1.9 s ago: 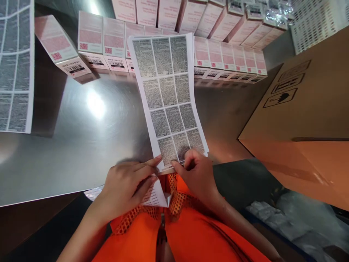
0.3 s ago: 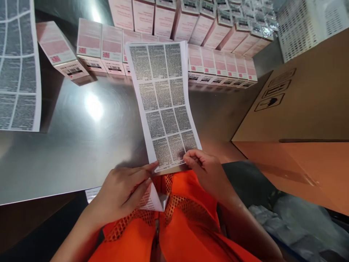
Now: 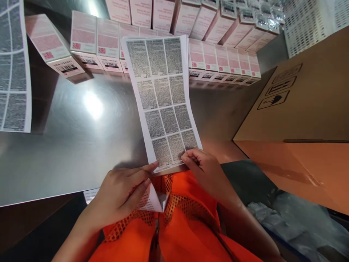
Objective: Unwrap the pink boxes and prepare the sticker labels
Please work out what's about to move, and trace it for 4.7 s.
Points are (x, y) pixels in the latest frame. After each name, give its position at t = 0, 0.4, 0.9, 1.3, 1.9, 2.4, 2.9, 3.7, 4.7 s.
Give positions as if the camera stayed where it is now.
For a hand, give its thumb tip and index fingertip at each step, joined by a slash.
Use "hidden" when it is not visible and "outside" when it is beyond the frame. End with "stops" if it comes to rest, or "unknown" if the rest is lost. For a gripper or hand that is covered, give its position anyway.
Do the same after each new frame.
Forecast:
label sheet with twelve dark text blocks: (163, 100) (163, 100) (163, 100) (163, 100) (163, 100) (165, 105) (167, 129) (164, 129) (167, 133)
white sheet of tiny stickers: (150, 199) (151, 199) (152, 200) (151, 201) (152, 199) (150, 199) (154, 192) (150, 192) (129, 192)
left hand: (146, 180)/(143, 190) (147, 180)/(145, 188) (148, 181)/(147, 187) (146, 182)/(148, 186) (147, 183)/(147, 189) (147, 183)/(144, 196) (148, 172)/(147, 180) (147, 172)/(149, 178) (126, 167)/(121, 192)
right hand: (184, 155)/(184, 164) (184, 155)/(184, 162) (185, 157)/(186, 159) (200, 153)/(200, 156) (204, 137)/(203, 142) (182, 122)/(184, 122) (177, 151)/(181, 142) (154, 128)/(159, 135) (139, 172)/(134, 172)

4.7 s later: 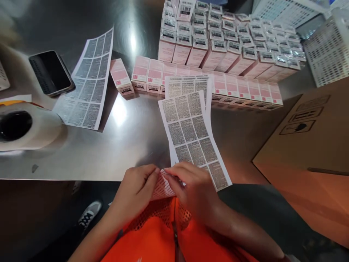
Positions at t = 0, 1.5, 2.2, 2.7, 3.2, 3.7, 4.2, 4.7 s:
white sheet of tiny stickers: (159, 188) (171, 201) stops
left hand: (158, 168)/(152, 187) (182, 181)/(186, 176) stops
right hand: (168, 173)/(164, 173) (196, 137)/(197, 139) (198, 138)/(197, 137) (198, 139)/(202, 134) (197, 140)/(201, 133) (197, 140)/(202, 133) (198, 139)/(208, 127) (207, 133)/(209, 137)

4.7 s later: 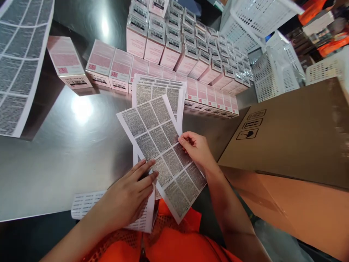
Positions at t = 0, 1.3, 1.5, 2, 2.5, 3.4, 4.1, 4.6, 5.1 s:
label sheet with twelve dark text blocks: (162, 154) (163, 168) (165, 161) (164, 166) (157, 163) (157, 163) (155, 159) (169, 170) (167, 171)
white sheet of tiny stickers: (136, 221) (132, 204) (108, 205) (76, 208) (78, 218) (87, 226) (70, 233) (114, 203) (110, 204)
left hand: (149, 194)/(156, 187) (126, 188)/(131, 188) (99, 165)/(92, 184) (31, 170)/(42, 182) (25, 218)/(19, 187) (79, 198)/(75, 180) (85, 188)/(69, 200) (137, 168)/(133, 170) (134, 168)/(136, 167)
right hand: (178, 139)/(180, 142) (182, 167)/(182, 155) (167, 181)/(166, 157) (142, 193)/(147, 150) (118, 181)/(110, 168) (115, 185)/(112, 190) (137, 194)/(131, 171) (173, 198)/(168, 182) (151, 171)/(149, 172)

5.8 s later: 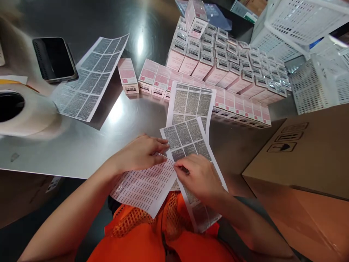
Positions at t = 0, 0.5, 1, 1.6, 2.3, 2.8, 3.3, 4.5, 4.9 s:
left hand: (165, 158)/(164, 160) (163, 161)/(163, 163) (163, 160)/(162, 163) (164, 161)/(160, 165) (163, 161)/(158, 166) stops
right hand: (179, 166)/(176, 171) (179, 143)/(185, 134) (177, 144)/(186, 135) (186, 140)/(194, 133) (189, 140)/(190, 145) (188, 141)/(194, 144) (174, 167)/(171, 164) (201, 135)/(208, 129) (200, 135)/(208, 130)

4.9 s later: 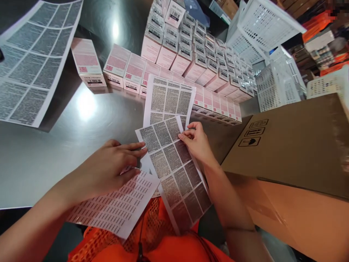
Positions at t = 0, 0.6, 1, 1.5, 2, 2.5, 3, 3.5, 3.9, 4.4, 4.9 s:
label sheet with twelve dark text blocks: (172, 172) (172, 172) (172, 172) (177, 169) (123, 123) outside (2, 35) stops
white sheet of tiny stickers: (117, 202) (117, 204) (111, 206) (113, 219) (112, 224) (112, 223) (125, 221) (130, 221) (130, 219) (124, 223) (122, 224)
left hand: (140, 169)/(134, 175) (140, 169)/(134, 174) (139, 171)/(133, 173) (137, 183)/(127, 186) (136, 189)/(137, 187) (135, 189)/(136, 186) (142, 188)/(140, 189) (144, 189)/(143, 192) (143, 189)/(142, 191) (142, 188)/(141, 191) (141, 187)/(140, 192)
right hand: (180, 134)/(187, 128) (178, 136)/(188, 128) (197, 150)/(210, 140) (194, 153)/(202, 141) unknown

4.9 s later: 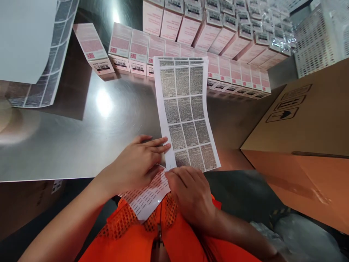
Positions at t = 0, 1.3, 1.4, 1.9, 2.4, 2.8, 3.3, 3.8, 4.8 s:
white sheet of tiny stickers: (146, 194) (153, 190) (153, 190) (153, 191) (153, 190) (154, 190) (149, 195) stops
right hand: (172, 178)/(166, 176) (196, 142)/(210, 136) (196, 142)/(209, 136) (199, 143)/(214, 137) (209, 139)/(207, 144) (207, 140)/(207, 144) (170, 172)/(170, 168) (176, 171)/(171, 166) (175, 175)/(169, 175)

